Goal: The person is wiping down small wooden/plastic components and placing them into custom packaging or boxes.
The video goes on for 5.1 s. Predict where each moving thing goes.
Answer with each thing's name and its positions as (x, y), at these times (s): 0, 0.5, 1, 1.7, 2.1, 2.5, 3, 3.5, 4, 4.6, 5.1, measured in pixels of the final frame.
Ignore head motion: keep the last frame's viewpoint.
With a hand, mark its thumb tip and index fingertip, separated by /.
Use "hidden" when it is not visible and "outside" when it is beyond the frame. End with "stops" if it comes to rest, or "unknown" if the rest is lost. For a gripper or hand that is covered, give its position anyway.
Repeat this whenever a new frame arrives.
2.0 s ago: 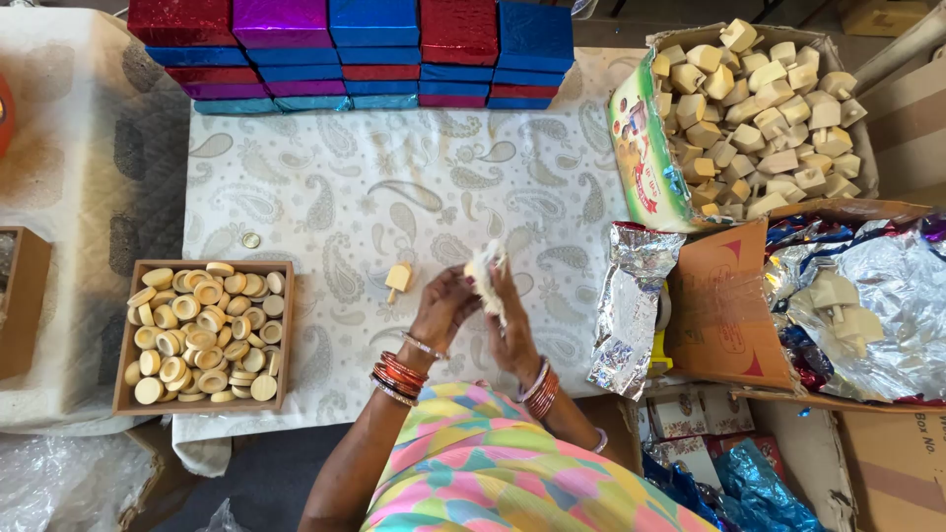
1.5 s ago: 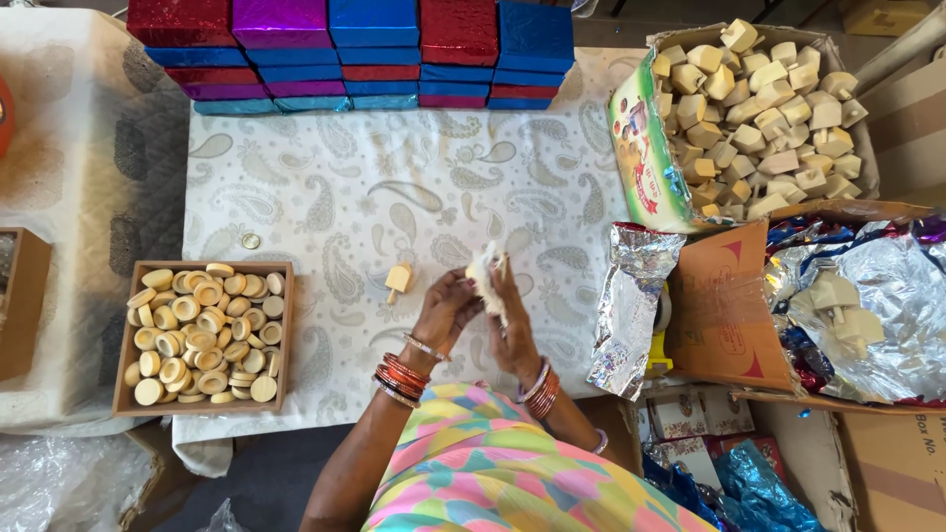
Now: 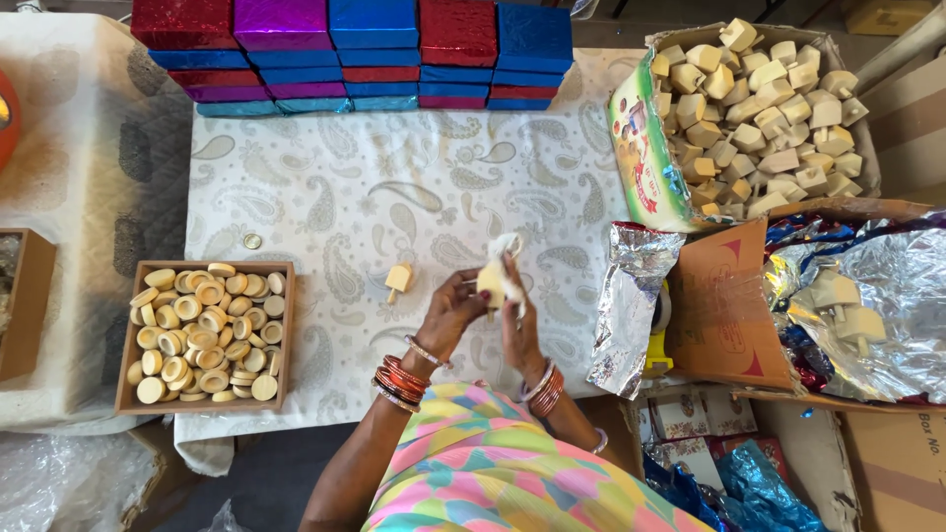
wooden dreidel-shaped top: (489, 281) (491, 281) (495, 280) (470, 258) (493, 282) (494, 282) (495, 284) (494, 286) (493, 282) (468, 269) (479, 272)
white wiping cloth: (508, 266) (509, 263) (513, 264) (490, 279) (509, 261) (508, 262) (509, 260) (510, 261) (510, 257) (488, 282) (501, 279)
left hand: (484, 296)/(486, 273) (486, 294)/(489, 275) (487, 292)/(490, 275) (467, 273)/(472, 259) (481, 287)/(489, 275) (483, 290)/(491, 277) (484, 291)/(491, 278) (484, 292)/(494, 280) (482, 292)/(491, 278) (463, 280)/(464, 255) (476, 281)/(472, 260)
right hand: (510, 299)/(510, 259) (510, 298)/(512, 255) (512, 299)/(517, 258) (487, 319)/(497, 277) (503, 296)/(509, 254) (508, 293)/(513, 252) (509, 293)/(514, 250) (513, 292)/(516, 251) (510, 293)/(515, 249) (484, 315)/(492, 275) (501, 311)/(501, 270)

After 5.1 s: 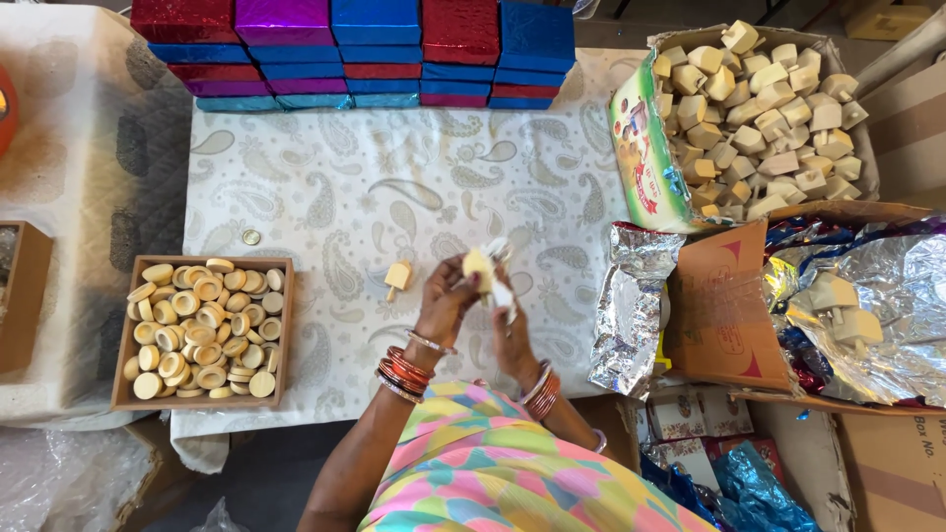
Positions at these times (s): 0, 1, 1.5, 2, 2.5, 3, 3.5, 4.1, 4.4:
wooden dreidel-shaped top: (477, 269) (469, 258) (468, 258) (465, 254) (470, 255) (467, 254) (467, 255) (475, 269) (481, 269)
right hand: (500, 308)/(499, 268) (489, 321)/(493, 274) (486, 321)/(493, 274) (481, 322)/(488, 275) (484, 324)/(492, 277) (482, 323)/(490, 276) (480, 317)/(487, 274) (501, 306)/(504, 260) (506, 304)/(500, 266)

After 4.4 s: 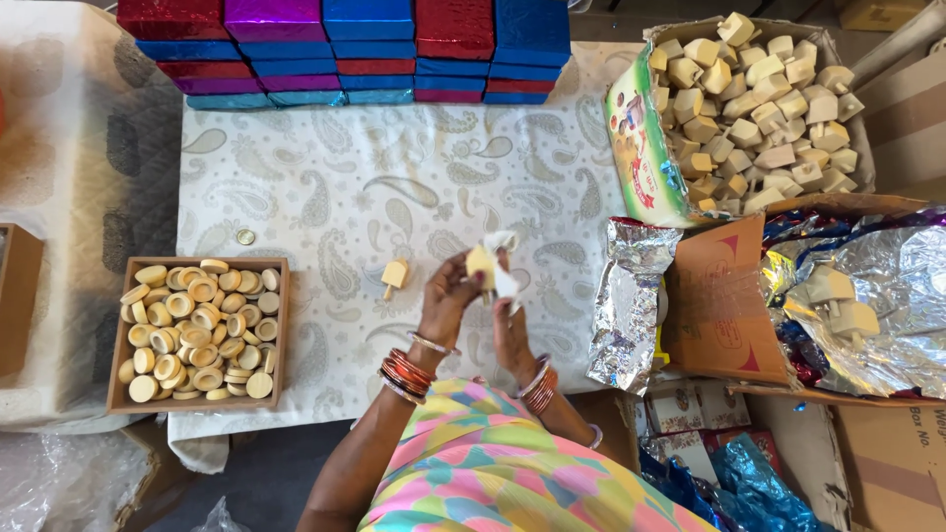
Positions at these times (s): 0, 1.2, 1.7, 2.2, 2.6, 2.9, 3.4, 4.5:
wooden dreidel-shaped top: (480, 266) (482, 270) (484, 274) (486, 277) (465, 254) (469, 252) (463, 252) (459, 257)
white wiping cloth: (503, 266) (500, 264) (499, 264) (502, 262) (480, 278) (485, 274) (480, 274) (475, 279)
left hand: (479, 277)/(475, 252) (480, 283)/(483, 261) (482, 286)/(486, 264) (483, 290)/(486, 268) (464, 272)/(465, 251) (466, 269)/(469, 246) (459, 268)/(463, 251) (454, 268)/(456, 250)
right hand: (506, 301)/(499, 263) (502, 300)/(504, 254) (503, 297)/(504, 252) (504, 295)/(505, 250) (479, 317)/(488, 272) (481, 316)/(491, 269) (477, 316)/(481, 271) (473, 315)/(478, 270)

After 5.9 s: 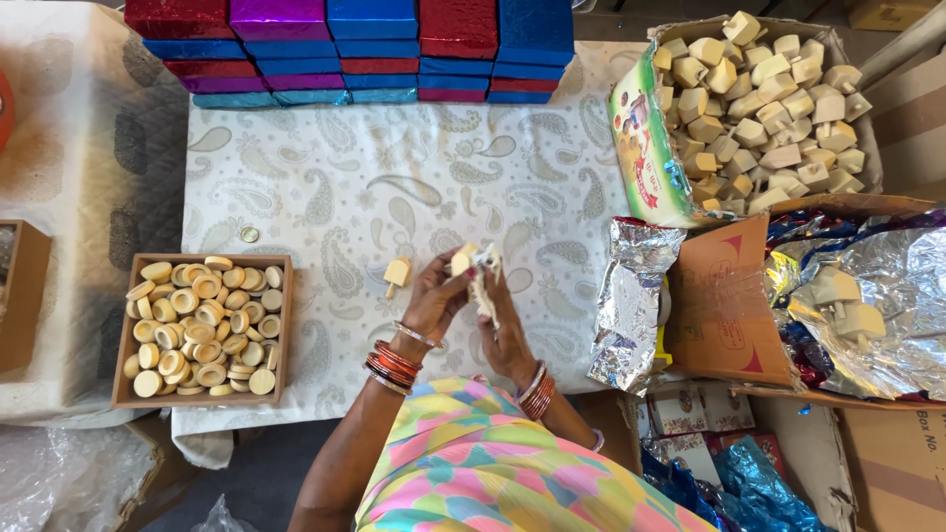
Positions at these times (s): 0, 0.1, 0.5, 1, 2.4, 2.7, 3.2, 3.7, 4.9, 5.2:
wooden dreidel-shaped top: (464, 260) (488, 276) (469, 256) (471, 255) (462, 250) (491, 276) (490, 274) (493, 276) (470, 263) (491, 278)
white wiping cloth: (485, 278) (506, 259) (491, 270) (493, 274) (478, 279) (509, 259) (507, 262) (512, 261) (491, 284) (516, 262)
left hand: (467, 275)/(466, 252) (483, 291)/(485, 268) (466, 273)/(463, 250) (466, 270)/(466, 250) (454, 264)/(459, 252) (479, 281)/(489, 267) (480, 279)/(490, 267) (480, 283)/(489, 265) (472, 277)/(467, 252) (493, 297)/(485, 267)
right hand: (482, 313)/(490, 270) (508, 294)/(508, 248) (494, 308)/(493, 264) (494, 314)/(496, 264) (475, 321)/(482, 275) (507, 295)/(512, 248) (504, 297)/(509, 251) (510, 295)/(511, 251) (486, 310)/(492, 274) (520, 289)/(503, 299)

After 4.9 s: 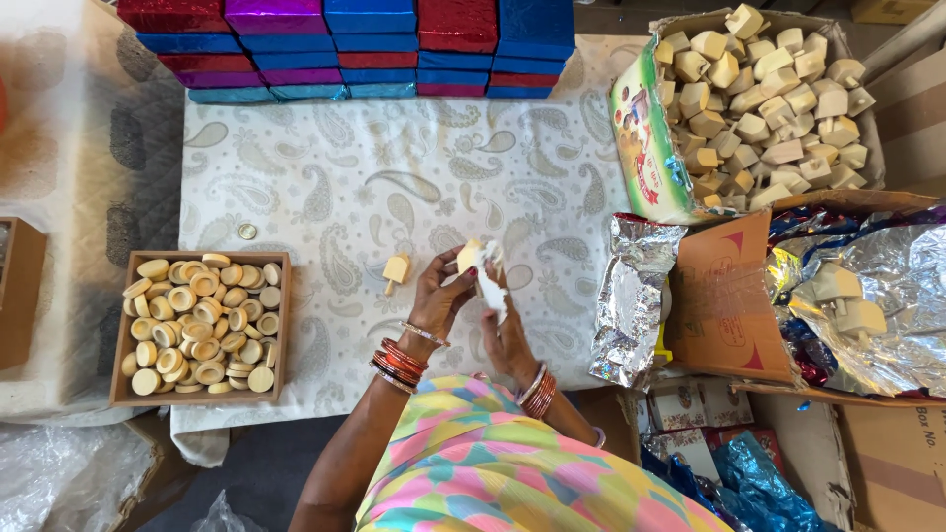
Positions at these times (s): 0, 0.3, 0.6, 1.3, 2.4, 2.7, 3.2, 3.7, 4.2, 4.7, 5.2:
wooden dreidel-shaped top: (469, 259) (490, 274) (485, 265) (501, 274) (488, 253) (500, 273) (500, 275) (490, 277) (463, 293) (474, 268) (463, 256)
white wiping cloth: (491, 281) (515, 258) (512, 262) (525, 256) (512, 263) (519, 254) (521, 250) (510, 252) (479, 301) (502, 265) (493, 263)
left hand: (472, 273)/(466, 248) (492, 294)/(484, 263) (479, 285)/(478, 259) (491, 290)/(491, 260) (479, 270)/(479, 246) (489, 289)/(493, 265) (487, 290)/(495, 269) (489, 296)/(488, 263) (454, 279)/(470, 282) (469, 279)/(463, 259) (464, 273)/(445, 250)
right hand: (485, 306)/(491, 270) (519, 285)/(502, 295) (515, 294)/(502, 301) (532, 286)/(515, 299) (511, 296)/(510, 262) (521, 283)/(521, 245) (526, 281)/(521, 242) (520, 277)/(509, 244) (491, 339)/(477, 298) (503, 304)/(505, 273) (486, 308)/(489, 270)

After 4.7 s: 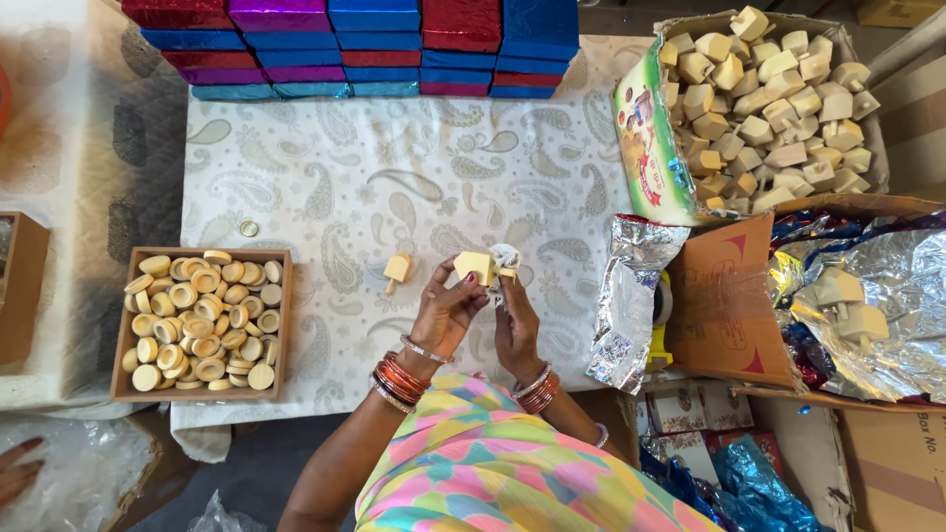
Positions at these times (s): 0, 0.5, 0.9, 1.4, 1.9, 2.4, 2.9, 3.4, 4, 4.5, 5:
wooden dreidel-shaped top: (475, 269) (463, 256) (468, 256) (462, 265) (474, 276) (496, 302) (463, 278) (481, 277) (482, 280) (496, 291) (497, 294)
white wiping cloth: (503, 266) (493, 263) (488, 269) (492, 258) (497, 281) (516, 299) (530, 256) (494, 265) (492, 254) (487, 257) (497, 265)
left hand: (469, 280)/(463, 259) (464, 273)/(446, 250) (472, 272)/(451, 264) (474, 277)/(453, 262) (486, 292)/(463, 271) (469, 309)/(496, 288) (450, 278)/(452, 268) (484, 293)/(480, 268) (491, 294)/(484, 268) (497, 301)/(493, 274) (489, 308)/(489, 275)
right hand: (503, 304)/(506, 274) (485, 308)/(489, 271) (488, 313)/(486, 281) (498, 302)/(493, 264) (506, 307)/(499, 261) (517, 300)/(502, 301) (545, 261)/(528, 245) (505, 286)/(488, 274) (495, 281)/(487, 284) (511, 280)/(495, 287) (511, 289)/(488, 287)

